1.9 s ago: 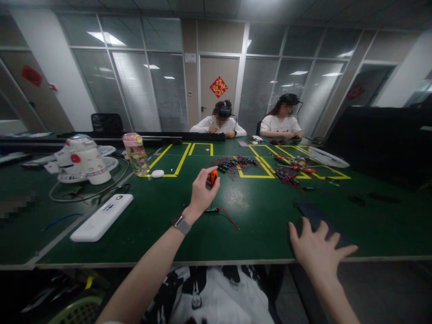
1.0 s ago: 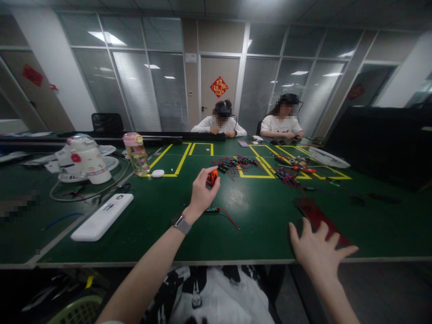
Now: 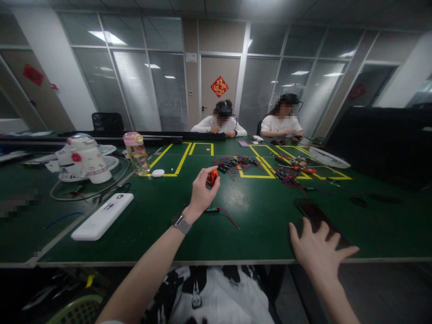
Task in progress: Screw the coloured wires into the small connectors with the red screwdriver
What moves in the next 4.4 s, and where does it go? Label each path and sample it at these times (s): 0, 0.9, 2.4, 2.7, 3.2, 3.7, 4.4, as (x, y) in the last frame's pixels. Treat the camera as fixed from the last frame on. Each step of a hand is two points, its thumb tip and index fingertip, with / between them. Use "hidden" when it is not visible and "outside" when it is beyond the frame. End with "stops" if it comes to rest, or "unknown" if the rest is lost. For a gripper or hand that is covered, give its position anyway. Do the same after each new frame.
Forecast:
right hand: (295, 225)/(308, 220) (295, 224)/(308, 220) (294, 224)/(308, 221) (294, 224)/(308, 221) (294, 223)/(306, 218) (226, 217)/(222, 208) (212, 214)/(212, 211)

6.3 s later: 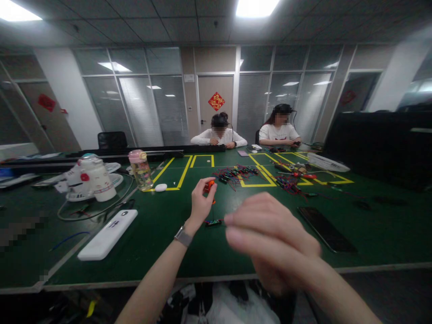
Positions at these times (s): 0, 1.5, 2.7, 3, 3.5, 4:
left hand: (215, 185)/(215, 179) (228, 191)/(229, 189) (211, 184)/(209, 184) (213, 184)/(212, 184) (216, 186)/(214, 184) (215, 183)/(217, 182)
right hand: (249, 252)/(232, 241) (216, 225)/(214, 224) (212, 225)/(209, 223) (212, 225)/(210, 222) (212, 225)/(210, 223) (220, 224)/(218, 221)

